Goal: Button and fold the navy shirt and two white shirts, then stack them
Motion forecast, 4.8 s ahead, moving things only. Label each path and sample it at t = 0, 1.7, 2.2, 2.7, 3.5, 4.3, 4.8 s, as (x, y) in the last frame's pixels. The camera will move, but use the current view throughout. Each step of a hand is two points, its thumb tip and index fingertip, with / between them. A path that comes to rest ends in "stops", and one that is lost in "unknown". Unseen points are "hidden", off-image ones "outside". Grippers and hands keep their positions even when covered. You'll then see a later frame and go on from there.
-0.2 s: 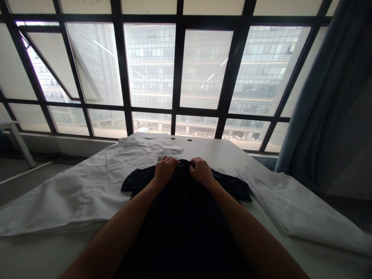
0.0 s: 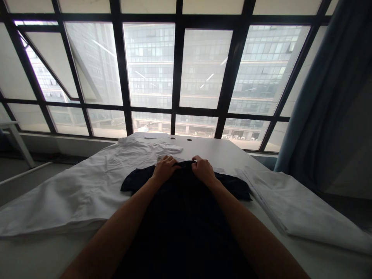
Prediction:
navy short-sleeved shirt: (186, 215) (186, 214) (186, 218) (185, 214) (185, 204) (184, 193) (186, 192)
left hand: (179, 166)/(177, 165) (139, 177)/(135, 176) (128, 179)/(124, 174) unknown
right hand: (194, 164)/(192, 160) (240, 186)/(238, 182) (246, 181)/(246, 174) (194, 162)/(195, 158) (194, 146)/(199, 143) (228, 171)/(233, 172) (231, 163)/(233, 162)

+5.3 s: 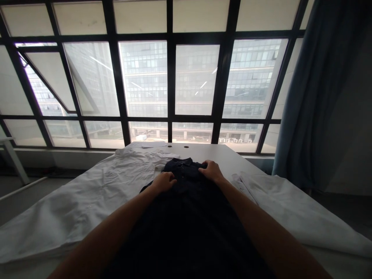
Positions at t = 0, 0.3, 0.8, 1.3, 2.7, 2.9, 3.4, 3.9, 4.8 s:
navy short-sleeved shirt: (185, 205) (180, 205) (182, 215) (189, 237) (187, 222) (187, 219) (186, 218) (187, 216) (186, 207)
left hand: (177, 182)/(175, 180) (163, 189)/(163, 185) (150, 198)/(146, 188) (128, 255)/(138, 226) (168, 187)/(162, 186) (172, 179)/(165, 178) (172, 174)/(170, 175) unknown
right hand: (199, 169)/(201, 164) (183, 191)/(185, 188) (210, 206)/(220, 191) (252, 248)/(249, 242) (210, 181)/(207, 174) (206, 177)/(206, 177) (202, 174)/(204, 174) (201, 172)/(200, 173) (198, 162)/(199, 161)

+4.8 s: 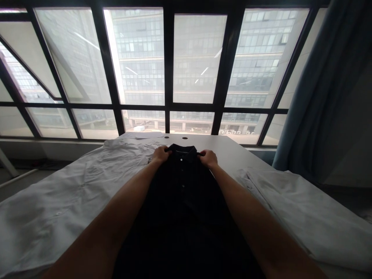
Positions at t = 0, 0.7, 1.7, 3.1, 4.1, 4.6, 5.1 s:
navy short-sleeved shirt: (184, 208) (181, 212) (180, 229) (215, 277) outside (189, 278) (187, 276)
left hand: (171, 152)/(169, 151) (171, 174)/(165, 167) (140, 213)/(134, 195) outside unknown
right hand: (198, 156)/(199, 155) (182, 182)/(188, 172) (221, 213)/(227, 196) (264, 262)/(253, 247) outside/(225, 244) outside/(184, 250) outside/(192, 261)

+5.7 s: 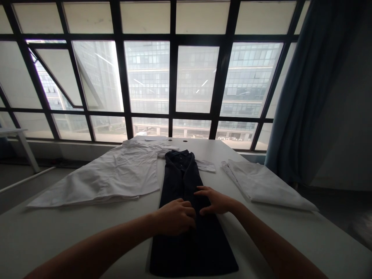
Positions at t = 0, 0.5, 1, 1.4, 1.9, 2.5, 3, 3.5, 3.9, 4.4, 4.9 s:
navy short-sleeved shirt: (184, 197) (185, 198) (185, 198) (184, 200) (181, 199) (183, 191) (183, 192) (184, 195) (184, 194) (182, 182) (179, 187)
left hand: (191, 230)/(196, 230) (198, 244)/(190, 238) (182, 214)/(184, 195) (179, 251)/(186, 214) (174, 187)/(177, 181) (169, 164)/(169, 167) (175, 163)/(173, 163) (172, 165)/(167, 161) (172, 161)/(170, 162) (171, 144)/(169, 144) (169, 169)/(172, 163)
right hand: (201, 217)/(195, 194) (200, 198)/(198, 188) (191, 219)/(187, 193) (191, 255)/(186, 210) (189, 192)/(186, 182) (196, 167)/(192, 168) (192, 169)/(189, 165) (194, 164)/(196, 161) (193, 162)/(194, 162) (194, 145)/(196, 144) (190, 166)/(188, 162)

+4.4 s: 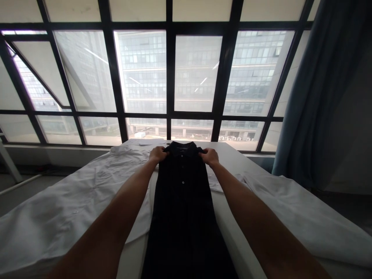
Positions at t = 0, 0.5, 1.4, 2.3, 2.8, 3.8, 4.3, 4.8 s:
navy short-sleeved shirt: (184, 206) (180, 218) (183, 231) (185, 228) (184, 239) (185, 228) (182, 213) (182, 212)
left hand: (168, 153)/(166, 153) (167, 191)/(170, 180) outside/(188, 248) (154, 252)/(168, 237) (153, 251)/(168, 250) (158, 204)/(157, 211) (164, 181)/(159, 185) (164, 177)/(162, 179)
right hand: (199, 153)/(201, 153) (196, 186)/(192, 178) (191, 262)/(185, 226) (219, 239)/(203, 218) (227, 269)/(209, 259) (206, 198)/(206, 211) (192, 185)/(196, 186) (201, 186)/(203, 178)

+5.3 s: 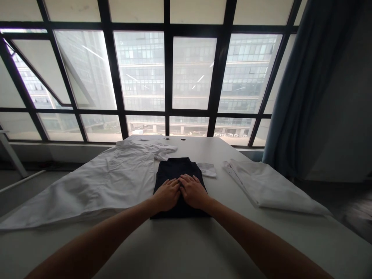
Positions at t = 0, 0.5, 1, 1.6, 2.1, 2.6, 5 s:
navy short-sleeved shirt: (180, 183) (179, 186) (179, 187) (180, 187) (181, 187) (182, 186) (271, 190)
left hand: (180, 192)/(183, 185) (177, 197)/(170, 186) (175, 177)/(169, 171) (175, 172)/(169, 167) (197, 207)/(195, 192) (191, 208)/(193, 195) (188, 207)/(189, 199)
right hand: (181, 188)/(178, 179) (186, 201)/(192, 188) (180, 179)/(185, 171) (183, 172)/(188, 166) (193, 172)/(200, 167) (195, 168)/(196, 165) (245, 170)/(249, 177)

